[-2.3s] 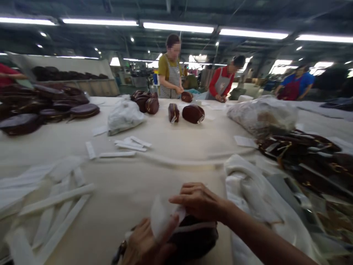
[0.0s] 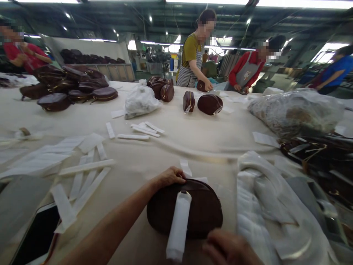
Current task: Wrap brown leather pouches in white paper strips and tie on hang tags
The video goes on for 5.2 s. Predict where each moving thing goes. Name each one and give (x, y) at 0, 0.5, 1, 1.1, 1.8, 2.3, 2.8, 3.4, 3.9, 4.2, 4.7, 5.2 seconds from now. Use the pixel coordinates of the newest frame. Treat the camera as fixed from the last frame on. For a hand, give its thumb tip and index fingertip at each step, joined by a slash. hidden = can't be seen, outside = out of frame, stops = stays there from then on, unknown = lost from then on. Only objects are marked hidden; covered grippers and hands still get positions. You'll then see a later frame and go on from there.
brown oval leather pouch: (185, 209) (186, 211) (184, 211) (184, 211) (184, 209) (183, 209) (183, 209) (183, 209) (184, 210) (184, 209) (183, 202) (184, 200)
wide white wrapping paper: (179, 226) (179, 226) (181, 224) (181, 225) (196, 226) (191, 229) (187, 230) (188, 231) (189, 230) (188, 228) (186, 222) (188, 217)
narrow translucent white strip: (186, 169) (182, 163) (187, 184) (187, 184) (185, 184) (184, 189) (182, 191) (182, 191) (183, 191) (184, 189) (183, 185) (188, 185)
left hand: (188, 184)/(186, 182) (184, 183)/(183, 182) (180, 183)/(181, 182) (179, 183)/(180, 181) (185, 231)/(195, 223) (182, 230)/(192, 223) (180, 231)/(186, 229) (179, 231)/(188, 218) (181, 243)/(190, 231) (180, 234)/(188, 228) (180, 232)/(187, 226) (177, 218)/(187, 217)
right hand: (207, 222)/(203, 222) (181, 173)/(186, 175) (183, 188)/(186, 192) (183, 189)/(185, 192) (184, 190)/(186, 195) (188, 206)/(184, 209) (185, 216)/(180, 222) (190, 233)/(181, 232) (200, 238)/(189, 230) (200, 238)/(188, 228) (195, 233)/(188, 228) (207, 218)/(199, 213)

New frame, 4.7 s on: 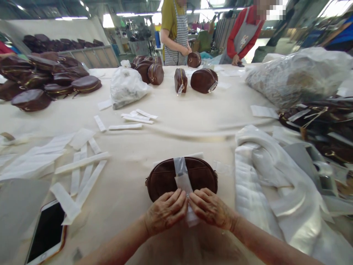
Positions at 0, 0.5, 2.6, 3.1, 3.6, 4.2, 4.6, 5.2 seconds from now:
brown oval leather pouch: (182, 183) (182, 180) (186, 176) (186, 176) (182, 175) stops
wide white wrapping paper: (187, 199) (189, 195) (190, 187) (192, 185) (189, 187) (185, 183) stops
narrow translucent white strip: (180, 166) (183, 166) (183, 161) (184, 161) (180, 160) (176, 160) stops
left hand: (181, 209)/(188, 203) (177, 197)/(186, 195) (181, 195)/(193, 192) (183, 192)/(192, 187) (182, 197)/(191, 190) (180, 197)/(187, 190) (181, 202)/(189, 191) (180, 205)/(187, 196)
right hand: (195, 208)/(189, 204) (206, 193)/(198, 189) unknown

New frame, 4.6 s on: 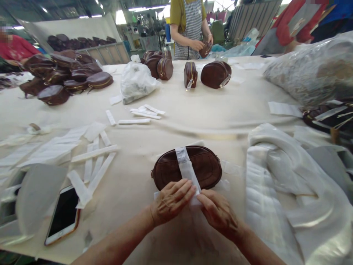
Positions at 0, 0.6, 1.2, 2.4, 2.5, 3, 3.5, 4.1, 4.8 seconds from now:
wide white wrapping paper: (190, 179) (190, 179) (191, 181) (196, 181) (196, 181) (195, 182) (193, 179) (191, 176) (193, 199)
left hand: (186, 199)/(195, 189) (185, 202)/(192, 194) (193, 194)/(198, 189) (196, 197)/(199, 188) (195, 197)/(199, 188) (197, 207)/(199, 191) (194, 193)/(200, 190) (193, 191)/(199, 188) (191, 194)/(196, 190)
right hand: (205, 203)/(195, 198) (201, 203)/(193, 201) (211, 203)/(206, 200) (210, 191)/(207, 189) (210, 189)/(207, 188) (207, 187)/(204, 184) (207, 189)/(203, 184) (215, 217)/(202, 204) (208, 238)/(195, 240)

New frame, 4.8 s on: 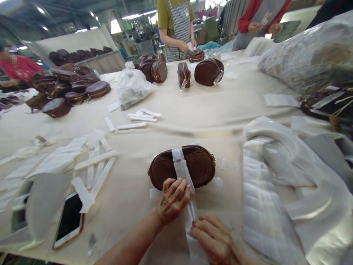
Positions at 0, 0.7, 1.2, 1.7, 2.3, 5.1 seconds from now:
wide white wrapping paper: (188, 197) (186, 192) (181, 181) (180, 173) (184, 173) (184, 174)
left hand: (186, 193)/(191, 188) (185, 194)/(189, 190) (181, 196)/(187, 191) (181, 189)/(183, 193) (181, 180)/(186, 168) (181, 180)/(187, 170)

